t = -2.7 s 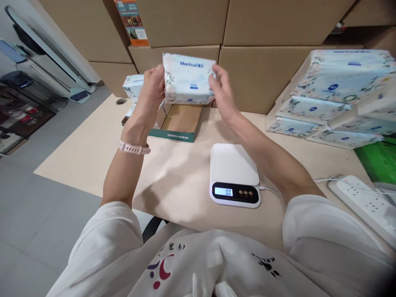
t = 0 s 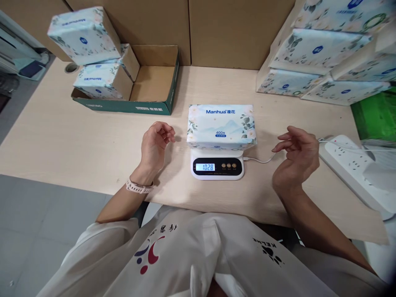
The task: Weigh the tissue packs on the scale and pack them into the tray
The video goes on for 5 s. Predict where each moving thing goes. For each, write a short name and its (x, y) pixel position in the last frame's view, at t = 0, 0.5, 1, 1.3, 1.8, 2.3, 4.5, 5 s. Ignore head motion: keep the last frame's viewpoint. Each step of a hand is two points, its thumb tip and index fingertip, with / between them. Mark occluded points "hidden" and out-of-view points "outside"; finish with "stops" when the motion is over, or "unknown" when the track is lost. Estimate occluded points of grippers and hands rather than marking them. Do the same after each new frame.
white and blue floral tissue pack: (221, 126) (221, 126) (221, 126) (219, 127) outside outside outside outside
left hand: (162, 121)/(166, 132) (161, 121)/(166, 131) (163, 122)/(166, 131) (184, 131)/(192, 120) (349, 47)/outside unknown
right hand: (312, 150)/(286, 129) (310, 149)/(272, 143) (296, 154)/(265, 146) (245, 159)/(256, 127) (348, 60)/outside unknown

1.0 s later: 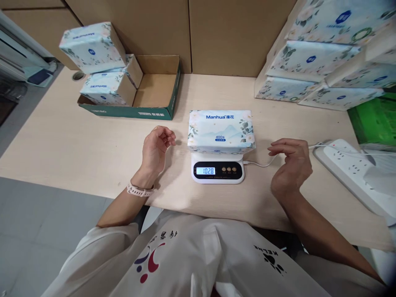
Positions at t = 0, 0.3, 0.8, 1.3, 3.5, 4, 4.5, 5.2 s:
white and blue floral tissue pack: (220, 130) (219, 131) outside outside outside stops
white and blue floral tissue pack: (108, 89) (108, 89) (108, 89) (108, 89) (108, 89) (114, 91) (129, 68) (223, 126)
left hand: (165, 127)/(167, 135) (185, 135)/(193, 125) (335, 59)/(356, 7) unknown
right hand: (295, 157)/(265, 150) (245, 163)/(254, 131) (339, 70)/outside outside unknown

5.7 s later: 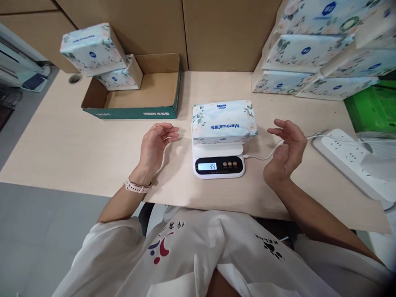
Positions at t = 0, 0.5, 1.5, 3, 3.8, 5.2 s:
white and blue floral tissue pack: (224, 122) (224, 122) (255, 111) (293, 101) stops
white and blue floral tissue pack: (93, 50) (93, 50) (93, 50) (120, 57) (221, 121) (221, 124)
left hand: (164, 124)/(169, 128) (166, 124)/(172, 130) (227, 136)/(228, 108) (95, 31)/(100, 46) (189, 141)/(207, 124) (154, 116)/(146, 148)
right hand: (278, 148)/(285, 124) (279, 148)/(280, 124) (268, 135)/(268, 118) (150, 32)/(154, 57) (256, 124)/(249, 108) (290, 138)/(275, 123)

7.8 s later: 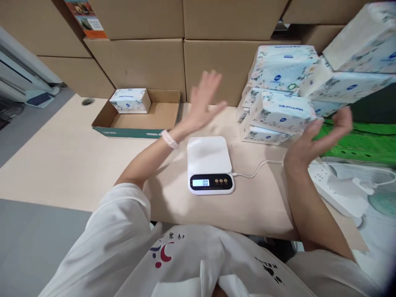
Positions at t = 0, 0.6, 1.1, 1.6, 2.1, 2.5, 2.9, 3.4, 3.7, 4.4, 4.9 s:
white and blue floral tissue pack: (131, 101) (137, 100) (161, 105) (184, 109) (173, 106) (137, 104) (125, 76) (221, 147) stops
green cardboard tray: (139, 116) (139, 116) (139, 116) (157, 123) (149, 120) (122, 122) (124, 119) stops
left hand: (222, 102)/(220, 79) (132, 89)/(128, 85) unknown
right hand: (312, 125)/(333, 108) (202, 115)/(197, 107) unknown

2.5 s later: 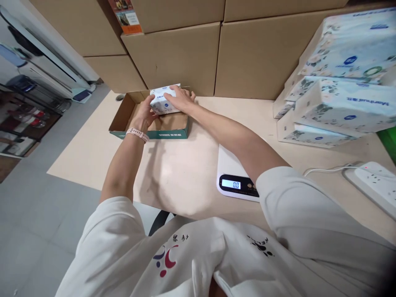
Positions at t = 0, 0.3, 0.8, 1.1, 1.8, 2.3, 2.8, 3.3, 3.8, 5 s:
white and blue floral tissue pack: (166, 99) (162, 70) (258, 148) stops
left hand: (159, 90)/(157, 99) (142, 72)/(147, 88) (232, 157)/(226, 154) (223, 148)/(220, 145) (205, 138)/(203, 142) (205, 140)/(204, 143) (204, 149)/(204, 144) (205, 147)/(205, 144) (207, 147)/(207, 146) (212, 149)/(221, 138)
right hand: (163, 94)/(169, 90) (175, 64)/(174, 54) (299, 163)/(282, 142) (301, 171)/(299, 146) (348, 177)/(335, 150) (349, 171)/(323, 150) (347, 170)/(314, 153) (341, 170)/(309, 154) (329, 166)/(299, 152) (319, 166)/(294, 148)

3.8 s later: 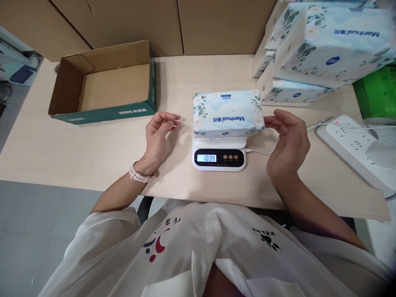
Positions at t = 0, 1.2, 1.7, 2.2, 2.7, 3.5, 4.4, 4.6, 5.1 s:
white and blue floral tissue pack: outside outside outside outside outside outside outside outside (215, 115)
white and blue floral tissue pack: (228, 114) (228, 114) (226, 115) (315, 91) outside outside stops
left hand: (174, 122)/(173, 120) (171, 122)/(188, 108) (177, 128)/(189, 105) (255, 148)/(254, 75) outside unknown
right hand: (300, 124)/(272, 113) (290, 125)/(267, 109) (278, 127)/(258, 107) (329, 124)/(348, 90) outside unknown

